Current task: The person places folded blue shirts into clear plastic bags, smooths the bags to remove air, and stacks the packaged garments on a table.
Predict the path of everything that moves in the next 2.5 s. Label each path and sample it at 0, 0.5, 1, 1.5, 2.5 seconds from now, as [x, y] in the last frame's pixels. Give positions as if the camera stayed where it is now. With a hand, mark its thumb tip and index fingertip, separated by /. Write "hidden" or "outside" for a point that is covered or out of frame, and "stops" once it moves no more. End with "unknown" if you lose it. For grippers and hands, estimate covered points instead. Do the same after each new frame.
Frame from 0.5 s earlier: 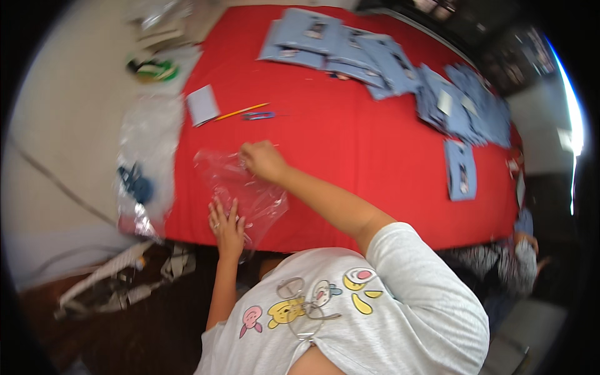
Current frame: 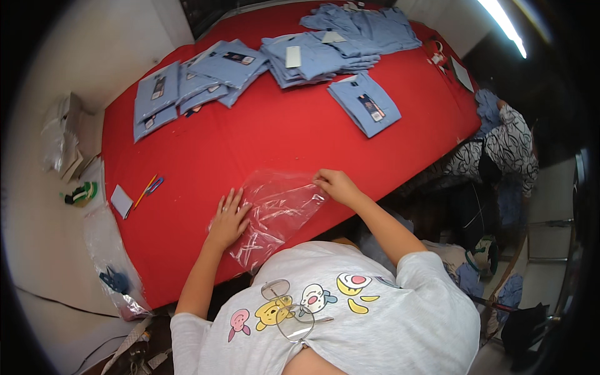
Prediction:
clear plastic bag: [272, 214] [390, 216] [402, 240] [376, 223] [399, 213]
folded blue shirt with tags: [365, 103] [366, 105] [357, 111] [283, 189] [290, 197]
left hand: [249, 221]/[249, 205] [355, 122]/[353, 128] [345, 119]/[335, 114] [273, 208]/[262, 203] [397, 254]/[398, 226]
right hand: [316, 182]/[316, 180] [427, 241]/[425, 242] [421, 247]/[422, 247] [389, 233]/[389, 231] [410, 224]/[403, 217]

